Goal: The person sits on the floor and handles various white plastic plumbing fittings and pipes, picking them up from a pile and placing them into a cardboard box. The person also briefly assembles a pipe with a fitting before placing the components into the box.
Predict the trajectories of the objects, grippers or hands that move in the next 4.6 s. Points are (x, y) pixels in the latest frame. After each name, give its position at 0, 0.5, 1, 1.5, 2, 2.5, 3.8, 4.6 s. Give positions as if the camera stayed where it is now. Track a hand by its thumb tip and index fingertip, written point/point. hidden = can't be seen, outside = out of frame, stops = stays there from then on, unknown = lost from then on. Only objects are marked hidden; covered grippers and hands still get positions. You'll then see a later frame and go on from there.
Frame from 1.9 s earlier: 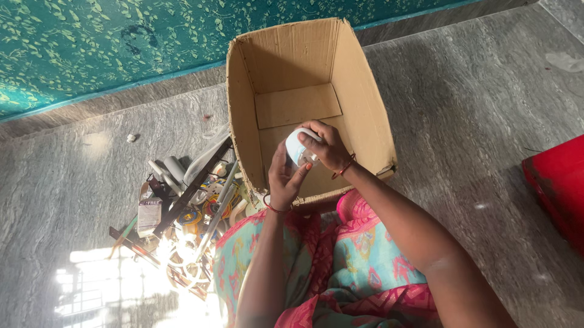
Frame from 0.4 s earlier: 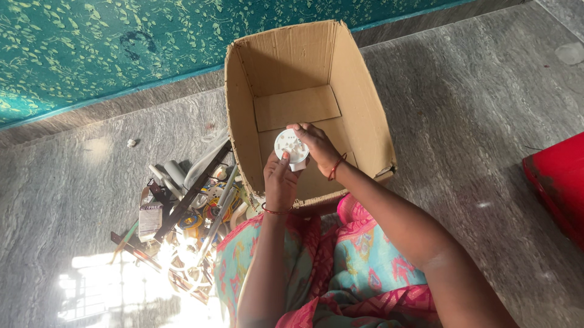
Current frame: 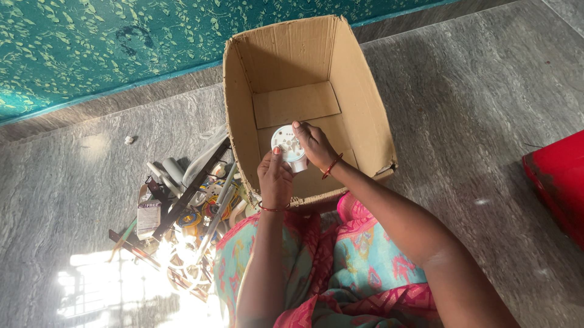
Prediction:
left hand: (275, 151)/(284, 152) (276, 152)/(285, 151) (276, 153)/(280, 140) (289, 155)/(273, 133) (281, 159)/(265, 131) (277, 160)/(274, 136) (306, 168)/(273, 136) (302, 168)/(276, 138)
right hand: (298, 124)/(295, 139) (295, 128)/(285, 129) (290, 137)/(283, 124) (288, 148)/(288, 120) (292, 163)/(284, 125) (292, 170)/(284, 132) (295, 146)/(292, 136) (291, 149)/(287, 138)

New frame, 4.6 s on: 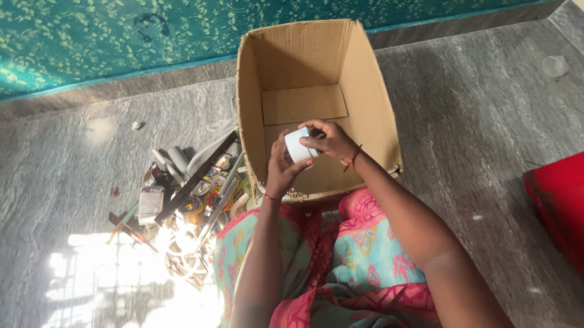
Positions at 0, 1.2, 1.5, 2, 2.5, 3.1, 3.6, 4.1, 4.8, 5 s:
round white fitting with perforated face: (301, 146) (296, 145) (292, 148) (289, 150) (286, 151) (299, 136) (297, 138) (295, 139) (282, 150) (282, 151)
left hand: (311, 161)/(288, 129) (301, 167)/(282, 127) (295, 150)/(285, 133) (286, 151)/(281, 132) (282, 150)/(278, 132) (288, 146)/(285, 129) (287, 146)/(284, 128) (284, 147)/(283, 130) (269, 148)/(272, 143) (269, 146)/(273, 143)
right hand: (303, 141)/(299, 130) (298, 160)/(293, 132) (294, 169)/(283, 133) (306, 143)/(298, 133) (297, 143)/(291, 135) (306, 132)/(299, 123) (304, 131)/(296, 121) (301, 131)/(295, 122) (287, 143)/(282, 134) (289, 144)/(283, 136)

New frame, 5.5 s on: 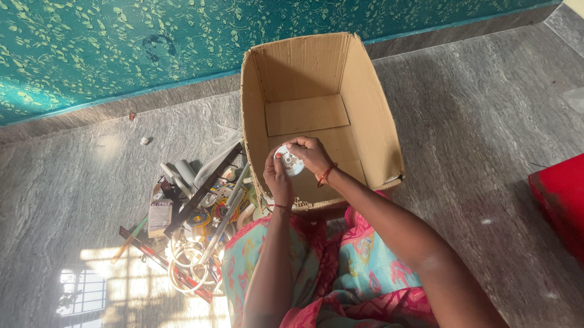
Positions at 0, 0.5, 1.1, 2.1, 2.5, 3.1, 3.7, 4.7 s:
round white fitting with perforated face: (289, 160) (289, 161) (285, 164) (292, 158) (313, 145) (301, 155) (302, 158) (306, 157)
left hand: (277, 155)/(284, 147) (276, 156)/(281, 150) (271, 157)/(277, 155) (281, 145)/(288, 147) (310, 174)/(299, 160) (329, 203)/(327, 194) (321, 199)/(319, 186) (278, 203)/(273, 190)
right hand: (290, 146)/(285, 146) (288, 146)/(285, 148) (296, 180)/(276, 149) (296, 171)/(285, 142) (317, 156)/(314, 136) (306, 162)/(298, 147) (307, 168)/(297, 146) (324, 144)/(310, 123)

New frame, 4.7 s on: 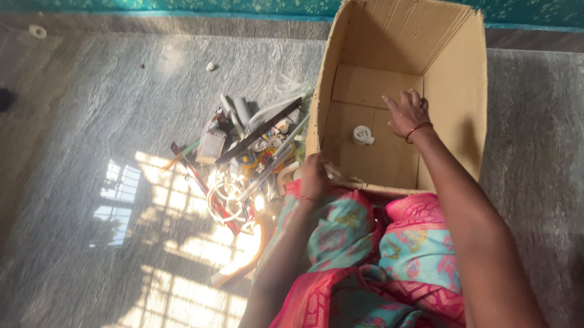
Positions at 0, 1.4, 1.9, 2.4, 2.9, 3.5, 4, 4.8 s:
white two-way junction fitting: hidden hidden (239, 166) (332, 134) (389, 120) (376, 127) (357, 118) (370, 108)
left hand: (321, 166)/(322, 152) (255, 165)/(234, 165) (248, 172)/(232, 160) (326, 148)/(334, 117) (376, 135)/(373, 113) (363, 136)/(362, 120) (339, 122)/(336, 120) (333, 136)/(327, 130)
right hand: (390, 125)/(385, 97) (382, 146)/(375, 126) (377, 147)/(369, 127) (349, 140)/(354, 112) (397, 116)/(395, 107) (386, 134)/(386, 111) (374, 124)/(386, 113) (373, 115)/(377, 109)

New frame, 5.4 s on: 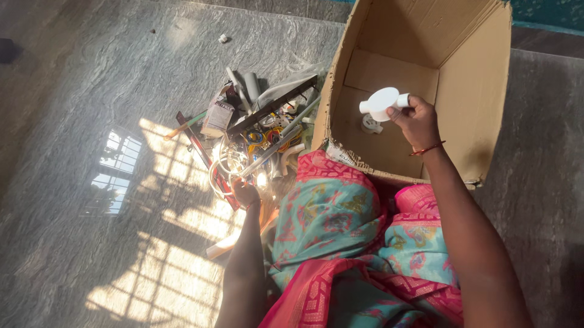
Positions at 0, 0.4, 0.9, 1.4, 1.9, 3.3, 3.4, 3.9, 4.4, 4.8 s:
white two-way junction fitting: (383, 103) (383, 112) (396, 104) (399, 106) (400, 104) (399, 110) (401, 113) (411, 107) (401, 109) (398, 107)
grey plastic pipe: (263, 158) (266, 157) (269, 154) (272, 146) (266, 142) (265, 161) (265, 162) (264, 160) (256, 162) (267, 153)
left hand: (245, 179)/(239, 174) (249, 179)/(245, 181) (242, 172)/(229, 168) (252, 162)/(250, 158) (247, 138)/(246, 131) (254, 183)/(252, 177) (255, 182)/(254, 178) (260, 174)/(254, 177) (252, 179)/(244, 183) (267, 172)/(260, 175)
right hand: (389, 110)/(393, 104) (387, 119)/(393, 110) (398, 111)/(407, 103) (401, 115)/(409, 109) (402, 113)/(411, 105) (398, 120)/(410, 111) (397, 124)/(410, 114) (404, 117)/(417, 107) (396, 119)/(408, 108) (394, 118)/(405, 107)

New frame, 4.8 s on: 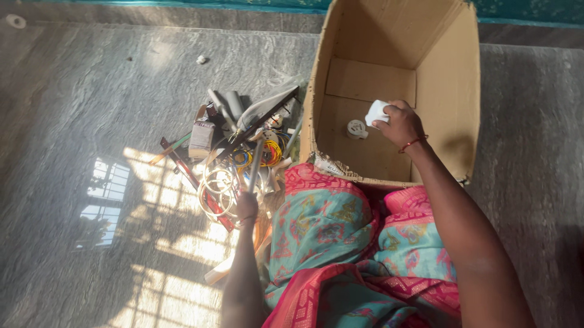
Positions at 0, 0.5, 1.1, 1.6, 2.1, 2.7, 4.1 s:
grey plastic pipe: (255, 169) (266, 161) stops
printed soap carton: (201, 138) (201, 138) (203, 134) (207, 123) (178, 197) (180, 214) (180, 214)
white plastic pipe: (222, 109) (222, 109) (222, 109) (222, 109) (222, 109) (220, 110) (307, 103)
left hand: (256, 189)/(250, 193) (251, 177)/(245, 175) (223, 146)/(188, 136) (224, 145)/(208, 141) (195, 188)/(172, 194) (236, 128)/(233, 127) (315, 105)/(291, 92)
right hand: (375, 124)/(385, 113) (378, 125)/(387, 113) (382, 126)/(390, 116) (380, 124)/(388, 115) (381, 126)/(389, 117) (388, 132)/(395, 124) (382, 121)/(377, 118)

